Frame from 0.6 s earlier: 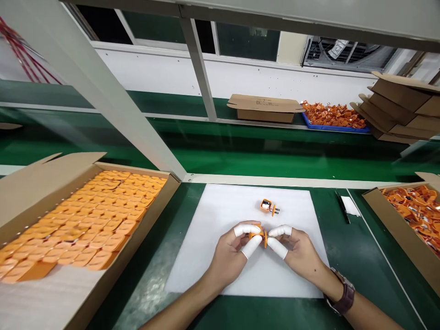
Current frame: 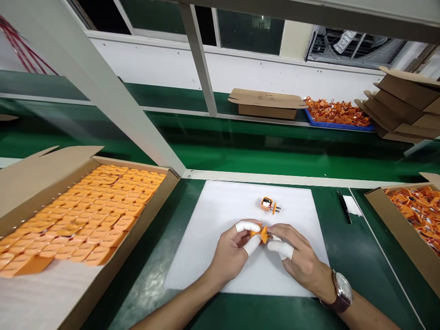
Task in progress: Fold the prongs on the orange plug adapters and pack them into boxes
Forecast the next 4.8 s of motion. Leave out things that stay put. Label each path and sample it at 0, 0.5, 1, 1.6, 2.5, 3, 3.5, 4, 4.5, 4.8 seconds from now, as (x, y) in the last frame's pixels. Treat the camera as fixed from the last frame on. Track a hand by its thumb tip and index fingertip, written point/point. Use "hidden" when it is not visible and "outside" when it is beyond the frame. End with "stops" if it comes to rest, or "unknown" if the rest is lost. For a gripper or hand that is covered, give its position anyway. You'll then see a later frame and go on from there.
left hand: (262, 238)/(260, 232) (255, 236)/(261, 236) (260, 234)/(259, 230) (263, 241)/(263, 227) (264, 247)/(268, 234) (263, 245)/(268, 234) (262, 241)/(267, 226) (260, 242)/(263, 223) (262, 241)/(267, 223) (263, 241)/(267, 227)
right hand: (282, 246)/(268, 238) (272, 237)/(269, 235) (274, 247)/(267, 233) (275, 248)/(265, 235) (267, 243)/(261, 228) (268, 243)/(260, 224) (267, 236)/(262, 221) (271, 232)/(263, 225) (268, 239)/(263, 225) (265, 242)/(262, 226)

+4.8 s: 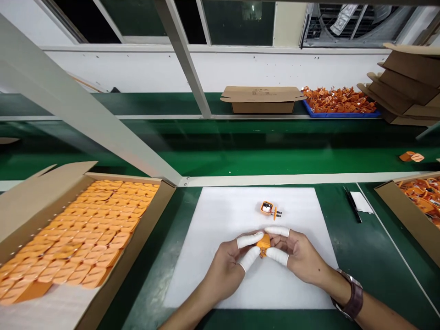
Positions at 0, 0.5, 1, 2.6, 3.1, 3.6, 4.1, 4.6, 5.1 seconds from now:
orange plug adapter: (264, 242) (266, 243) (267, 245) outside (22, 304) outside (261, 250) (271, 244) (270, 243)
left hand: (264, 252)/(268, 235) (264, 252)/(268, 237) (266, 250)/(269, 237) outside outside (24, 317)/(16, 289) (265, 259)/(262, 242) (273, 258)/(270, 240) (274, 257)/(270, 238)
right hand: (266, 252)/(262, 233) (264, 256)/(261, 233) (269, 257)/(262, 230) (279, 251)/(272, 238) unknown

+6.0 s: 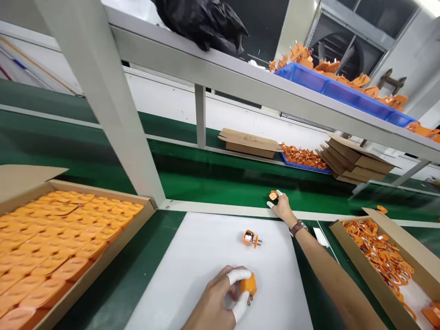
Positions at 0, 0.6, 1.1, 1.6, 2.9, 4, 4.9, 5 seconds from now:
orange plug adapter: (248, 285) (245, 277) (246, 273) (226, 290) (243, 276) stops
orange plug adapter: (274, 196) (275, 240) stops
left hand: (242, 295)/(252, 279) (240, 288)/(247, 268) (243, 285)/(242, 265) (228, 292)/(232, 278) (238, 288)/(243, 271) (242, 292)/(242, 270) (242, 291)/(245, 270) (240, 293)/(244, 265)
right hand: (269, 199)/(273, 190) (276, 245)/(269, 228) (252, 288)/(245, 260) (243, 284)/(237, 272) (244, 287)/(238, 274) (241, 291)/(234, 273) (243, 286)/(238, 268) (245, 283)/(240, 264)

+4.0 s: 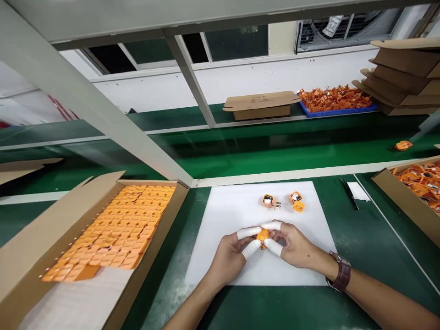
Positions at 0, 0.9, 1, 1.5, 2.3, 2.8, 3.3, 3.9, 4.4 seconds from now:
orange plug adapter: (263, 237) (262, 235) (264, 236) (263, 234) (265, 237) (261, 235) (260, 236) (261, 235) (239, 223)
left hand: (263, 246)/(263, 229) (262, 246)/(264, 229) (261, 247)/(263, 225) (262, 245)/(263, 223) (262, 241)/(266, 229) (260, 236)/(261, 227) (257, 237)/(260, 227) (266, 250)/(261, 222) (244, 233)/(240, 214)
right hand: (264, 245)/(256, 231) (263, 242)/(260, 227) (265, 240)/(261, 224) (265, 239)/(261, 226) (267, 253)/(258, 229) (263, 250)/(256, 225) (267, 249)/(258, 224) (267, 245)/(261, 227) (272, 242)/(264, 224)

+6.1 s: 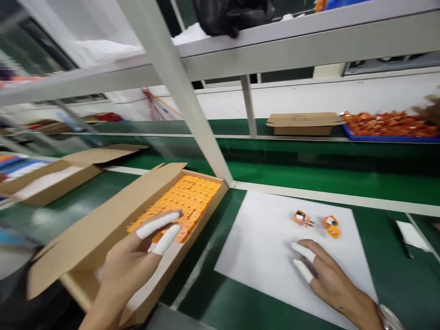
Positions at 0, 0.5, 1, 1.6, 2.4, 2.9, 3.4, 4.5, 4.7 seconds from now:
orange plug adapter: (331, 225) (335, 226) (321, 265) (292, 248) (291, 243) (298, 244) (296, 245) (294, 242) (293, 241)
left hand: (185, 228)/(185, 218) (264, 252)/(274, 246) (305, 263)/(310, 248) (289, 250)/(301, 244) (291, 242)/(293, 238) (298, 251)/(301, 238) (296, 251)/(300, 238) (296, 253)/(299, 240) (296, 247)/(297, 239)
right hand: (312, 266)/(299, 259) (327, 226)/(329, 220) (315, 266)/(298, 253) (303, 264)/(298, 247) (309, 258)/(292, 242) (302, 254)/(301, 239) (299, 252)/(294, 237) (297, 245)/(292, 236) (296, 244)/(292, 234)

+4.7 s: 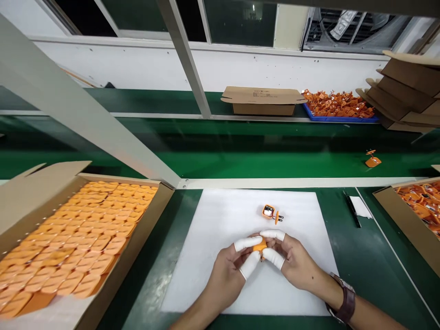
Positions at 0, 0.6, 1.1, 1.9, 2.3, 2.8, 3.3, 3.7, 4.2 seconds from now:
orange plug adapter: (260, 247) (263, 259) (260, 258) (249, 248) (172, 271) (14, 317) outside hidden hidden
left hand: (263, 255)/(264, 243) (270, 267)/(270, 250) (260, 259)/(260, 244) (263, 263)/(256, 233) (183, 281)/(178, 251) outside/(11, 320) outside/(4, 295) (220, 259)/(235, 254) (242, 266)/(267, 263)
right hand: (263, 252)/(258, 237) (265, 266)/(260, 251) (273, 258)/(262, 244) (268, 256)/(260, 246) (274, 256)/(266, 240) (283, 254)/(267, 237) unknown

